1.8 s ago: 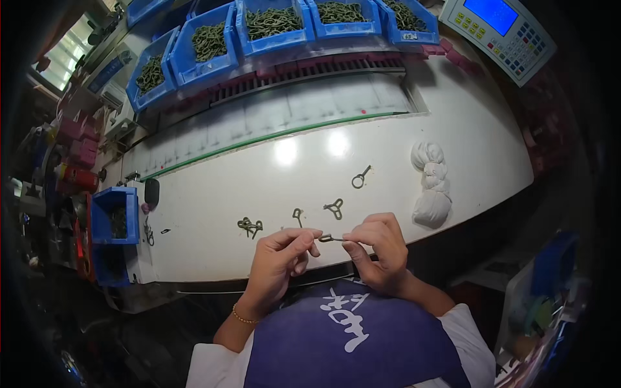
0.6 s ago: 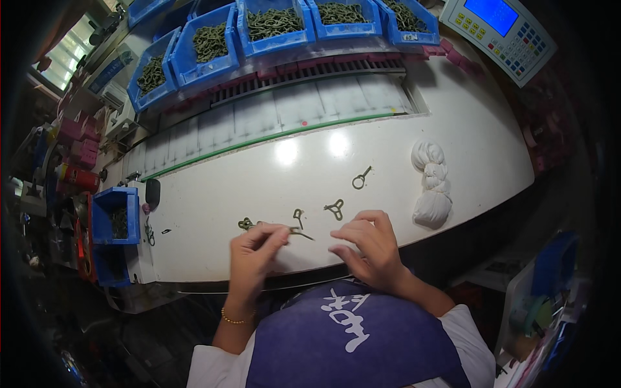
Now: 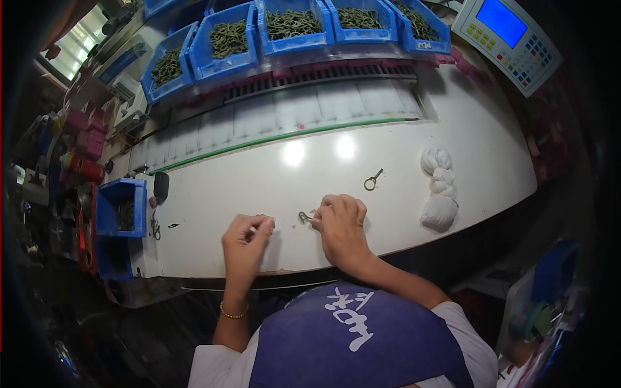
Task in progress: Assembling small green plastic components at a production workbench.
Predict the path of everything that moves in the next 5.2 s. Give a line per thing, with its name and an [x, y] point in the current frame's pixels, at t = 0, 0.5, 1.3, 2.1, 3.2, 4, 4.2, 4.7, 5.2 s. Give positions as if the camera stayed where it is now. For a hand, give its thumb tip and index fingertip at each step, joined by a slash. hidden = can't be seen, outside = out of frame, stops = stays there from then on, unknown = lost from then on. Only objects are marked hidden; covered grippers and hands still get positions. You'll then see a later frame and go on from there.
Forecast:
small green plastic loop pin: [306, 217] [299, 237] [315, 245] [314, 245] [335, 280] hidden hidden hidden hidden
small green plastic loop pin: [351, 204] [351, 204] [351, 204] [351, 204] [351, 204] [359, 206] [362, 206] [366, 205] [360, 205]
left hand: [270, 222]/[270, 221] [298, 241]/[304, 247] [301, 236]/[315, 241] [298, 237]/[309, 241] [280, 226]/[292, 230] [389, 210]/[385, 206] [404, 213]/[396, 215] [412, 226]/[405, 229] [389, 225]/[382, 228]
right hand: [314, 222]/[319, 213] [317, 248]/[320, 236] [331, 247]/[334, 242] [328, 247]/[331, 243] [346, 279]/[348, 275] [414, 254]/[414, 251] [423, 232]/[420, 228] [416, 224]/[412, 214] [387, 207]/[388, 196]

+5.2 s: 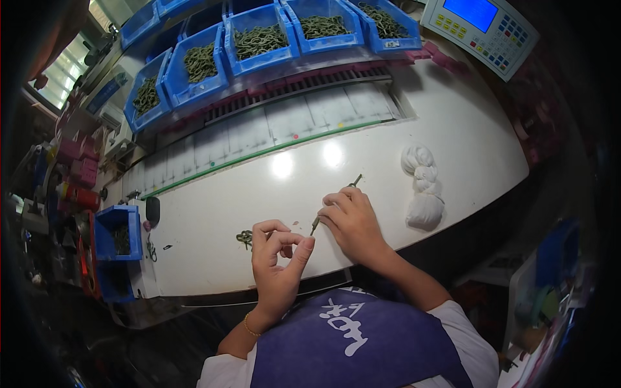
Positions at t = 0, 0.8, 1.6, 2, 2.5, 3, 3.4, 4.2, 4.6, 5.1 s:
small green plastic loop pin: [315, 224] [293, 226] [295, 235] [295, 240] [296, 244] [300, 245] [301, 246] [243, 232] [243, 225] [243, 225]
small green plastic loop pin: [322, 215] [287, 215] [313, 211] [313, 211] [313, 211] [313, 211] [313, 211] [329, 210] [303, 223] [265, 242]
left hand: [309, 241]/[304, 244] [278, 234]/[269, 234] [264, 226]/[279, 224] [268, 232]/[290, 223] [271, 245]/[285, 234] [289, 254]/[291, 236] [293, 256]/[294, 240] [254, 233]/[247, 223] [273, 244]/[277, 237] [266, 247]/[280, 239]
right hand: [326, 221]/[325, 210] [286, 221]/[282, 217] [288, 246]/[281, 252] [291, 249]/[288, 252] [322, 234]/[321, 252] [330, 243]/[330, 278] [329, 246]/[329, 278] [336, 217]/[338, 209] [299, 225]/[301, 217] [276, 227]/[274, 213]

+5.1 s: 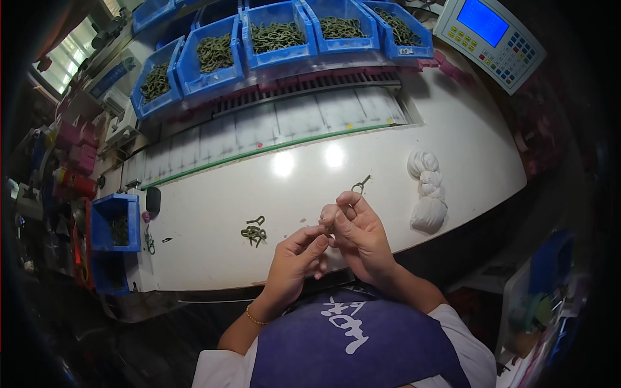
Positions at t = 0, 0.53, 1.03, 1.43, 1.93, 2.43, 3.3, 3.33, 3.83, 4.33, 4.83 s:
small green plastic loop pin: [328, 231] [329, 225] [328, 230] [329, 234] [338, 223] [299, 232] hidden hidden hidden hidden hidden
green plastic ring with stem: [360, 185] [360, 185] [360, 185] [360, 185] [360, 185] [360, 185] [360, 185] [360, 185] [479, 168] [506, 210] hidden
blue plastic bin of green parts: [212, 56] [212, 56] [212, 56] [212, 56] [212, 56] [212, 56] [212, 56] [212, 56] outside hidden [277, 249]
left hand: [323, 236]/[332, 229] [317, 227]/[324, 235] [307, 225]/[321, 234] [306, 224]/[315, 236] [315, 224]/[327, 232] [257, 231]/[261, 226] [86, 185]/[108, 164] [76, 150]/[102, 136] [113, 10]/[123, 19] unknown
right hand: [341, 215]/[336, 202] [341, 219]/[342, 205] [342, 236]/[345, 227] [342, 246]/[347, 240] [351, 233]/[359, 227] [317, 236]/[323, 232] [202, 270]/[191, 208] [214, 260]/[208, 199] [397, 211]/[408, 153] [423, 264]/[436, 212] [407, 194]/[404, 164]

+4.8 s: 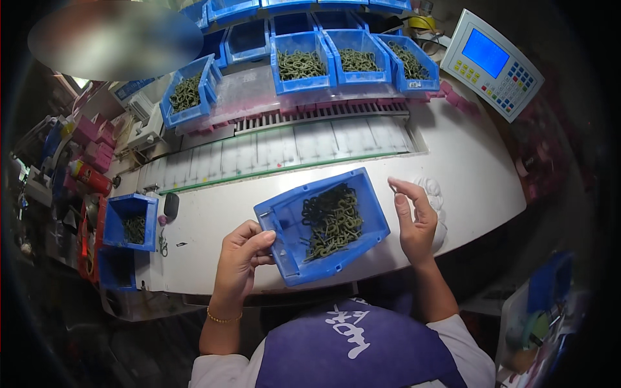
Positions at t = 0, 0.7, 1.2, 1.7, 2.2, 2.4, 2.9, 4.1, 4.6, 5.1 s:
blue plastic bin of green parts: [324, 226] [355, 184] [378, 176] [362, 177] [352, 181] [343, 185] [319, 192] [310, 195] [300, 201] [281, 195]
large handful of green plastic pins: hidden hidden hidden hidden hidden hidden hidden [336, 199] [347, 181] [356, 169]
left hand: [269, 234]/[265, 239] [313, 210]/[317, 202] [346, 214]/[341, 208] [332, 213]/[330, 208] [327, 213]/[324, 211] [321, 213]/[319, 213] [305, 218]/[305, 218] [293, 223]/[297, 219] [288, 237]/[299, 226] [272, 225]/[276, 221]
right hand: [396, 198]/[395, 181] [388, 166]/[379, 156] [366, 181]/[374, 171] [352, 198]/[352, 188] [348, 187]/[359, 188] [337, 190]/[351, 191] [322, 193]/[337, 196] [321, 197]/[316, 183] [313, 190]/[313, 176] [323, 164]/[324, 152]

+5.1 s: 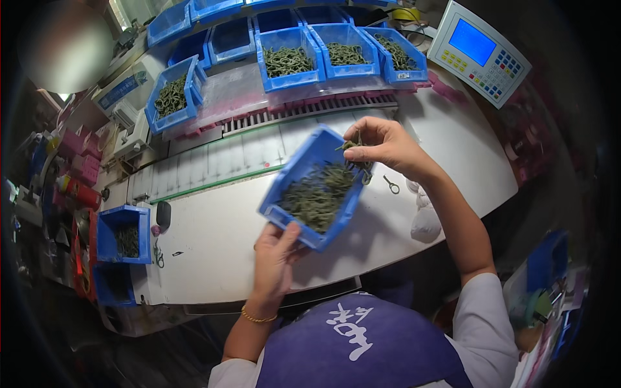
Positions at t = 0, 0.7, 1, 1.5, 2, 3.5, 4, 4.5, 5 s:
blue plastic bin of green parts: [315, 190] [239, 179] [216, 101] [264, 61] [251, 54] [230, 78] stops
small bunch of green plastic pins: [269, 246] [269, 246] [269, 246] [269, 246] [269, 246] [281, 298] hidden hidden hidden
large handful of green plastic pins: [357, 158] [332, 214] stops
small green plastic loop pin: hidden hidden hidden hidden hidden hidden hidden [400, 171] [372, 216]
left hand: [293, 223]/[295, 219] [226, 222]/[228, 210] [207, 150]/[215, 142] [258, 80]/[258, 80] [249, 72]/[249, 79] [286, 327]/[296, 334] [281, 38]/[285, 43] [352, 158]/[354, 161] [370, 218]/[372, 220]
right hand: [348, 152]/[346, 141] [343, 198]/[339, 181] [367, 218]/[364, 208] [399, 202]/[395, 193] [386, 201]/[381, 188] [362, 322]/[359, 317] [413, 180]/[409, 173] [402, 177]/[405, 172] [381, 222]/[384, 216]

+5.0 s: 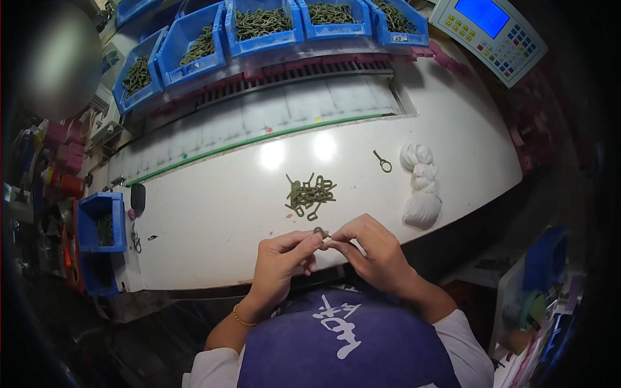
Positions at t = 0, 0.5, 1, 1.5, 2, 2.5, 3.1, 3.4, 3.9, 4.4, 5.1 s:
small green plastic loop pin: [321, 233] [332, 233] [339, 233] [335, 239] [331, 260] hidden hidden hidden hidden hidden hidden
small green plastic loop pin: hidden hidden hidden hidden hidden hidden [361, 277] [361, 269] [368, 265] [360, 265] [310, 243]
left hand: [316, 236]/[324, 236] [322, 234]/[331, 238] [331, 236]/[335, 236] [331, 245]/[331, 240] [329, 269]/[327, 262] [304, 310]/[299, 310] [348, 293]/[350, 279] [350, 277]/[354, 267] [352, 266]/[360, 261] [347, 269]/[354, 267] [305, 244]/[299, 239]
right hand: [336, 244]/[339, 236] [350, 246]/[355, 237] [356, 243]/[360, 236] [350, 248]/[351, 241] [370, 223]/[371, 213] [367, 214]/[371, 207] [380, 282]/[384, 270] [378, 280]/[385, 265] [383, 276]/[397, 261] [375, 276]/[390, 260] [392, 209]/[393, 197]

